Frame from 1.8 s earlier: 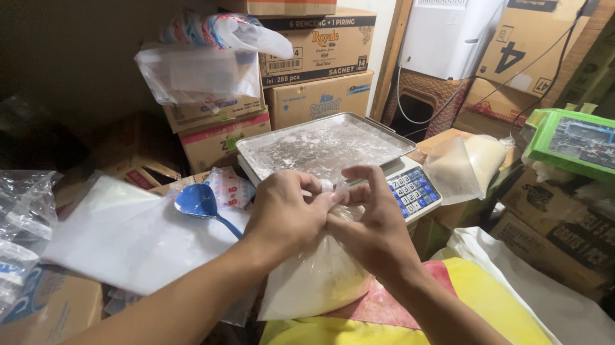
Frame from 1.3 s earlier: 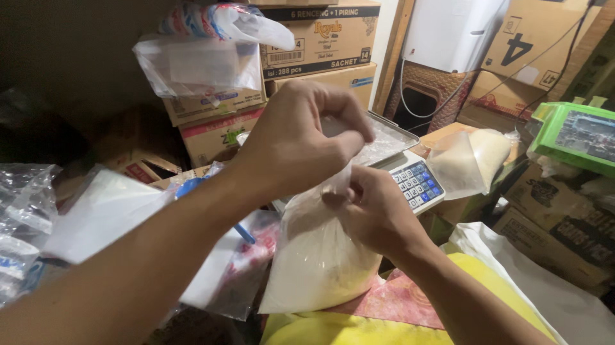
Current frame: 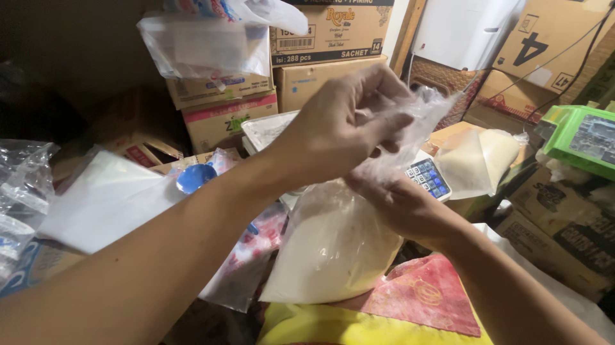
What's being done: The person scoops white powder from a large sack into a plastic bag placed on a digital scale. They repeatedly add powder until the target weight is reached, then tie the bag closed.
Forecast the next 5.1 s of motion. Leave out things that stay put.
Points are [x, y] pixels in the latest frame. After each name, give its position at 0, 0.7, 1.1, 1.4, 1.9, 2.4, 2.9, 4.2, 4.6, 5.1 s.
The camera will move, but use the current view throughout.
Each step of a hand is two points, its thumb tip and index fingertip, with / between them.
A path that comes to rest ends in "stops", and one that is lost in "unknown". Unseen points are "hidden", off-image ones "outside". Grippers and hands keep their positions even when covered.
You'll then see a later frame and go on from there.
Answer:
clear plastic bag of white powder: [334, 240] [347, 245] [349, 248] [348, 256] [343, 251] [392, 200] [590, 135] [388, 262] [402, 300] [362, 271]
left hand: [418, 115]/[405, 99] [397, 204]/[385, 201] [392, 181]/[396, 203] [382, 209]/[398, 202] [383, 192]/[391, 202] [467, 130]/[456, 141] [499, 26]/[499, 32] [382, 195]/[401, 177] [398, 208]/[375, 184] [352, 196]/[335, 183]
right hand: [352, 178]/[335, 186] [363, 90]/[365, 93] [386, 51]/[378, 52] [341, 172]/[323, 139] [404, 203]/[392, 178] [482, 130]/[456, 127] [470, 109]/[461, 88] [388, 156]/[368, 162] [363, 157]/[349, 170] [349, 198]/[336, 188]

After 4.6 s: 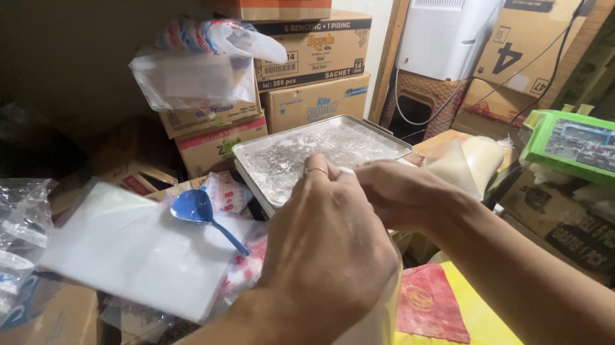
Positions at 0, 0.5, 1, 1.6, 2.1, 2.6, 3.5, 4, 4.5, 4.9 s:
clear plastic bag of white powder: [380, 311] [344, 285] [331, 284] [331, 285] [326, 283] [336, 288] [317, 281] [319, 284] [324, 285] [332, 284]
left hand: [364, 224]/[345, 202] [330, 214]/[316, 202] [318, 222]/[321, 205] [302, 207]/[288, 193] [302, 208]/[287, 191] [323, 227]/[305, 219] [319, 200]/[320, 209] [319, 206]/[323, 190] [325, 209]/[345, 212] [324, 206]/[328, 223]
right hand: [340, 175]/[328, 188] [329, 215]/[316, 207] [317, 215]/[322, 214] [316, 217]/[325, 202] [324, 224]/[311, 221] [330, 219]/[317, 214] [320, 232]/[322, 227] [322, 216]/[331, 232] [315, 192]/[313, 204] [331, 180]/[339, 204]

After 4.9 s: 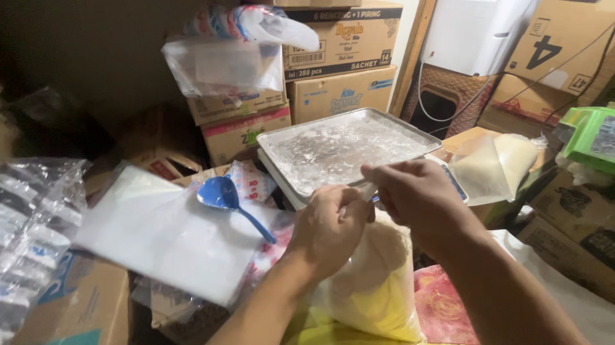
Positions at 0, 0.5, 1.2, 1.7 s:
clear plastic bag of white powder: [367, 276] [367, 280] [335, 250] outside
left hand: [363, 195]/[364, 214] [363, 188]/[368, 199] [453, 194]/[450, 215] outside
right hand: [368, 169]/[375, 195] [355, 232]/[356, 210] [388, 198]/[379, 217] outside

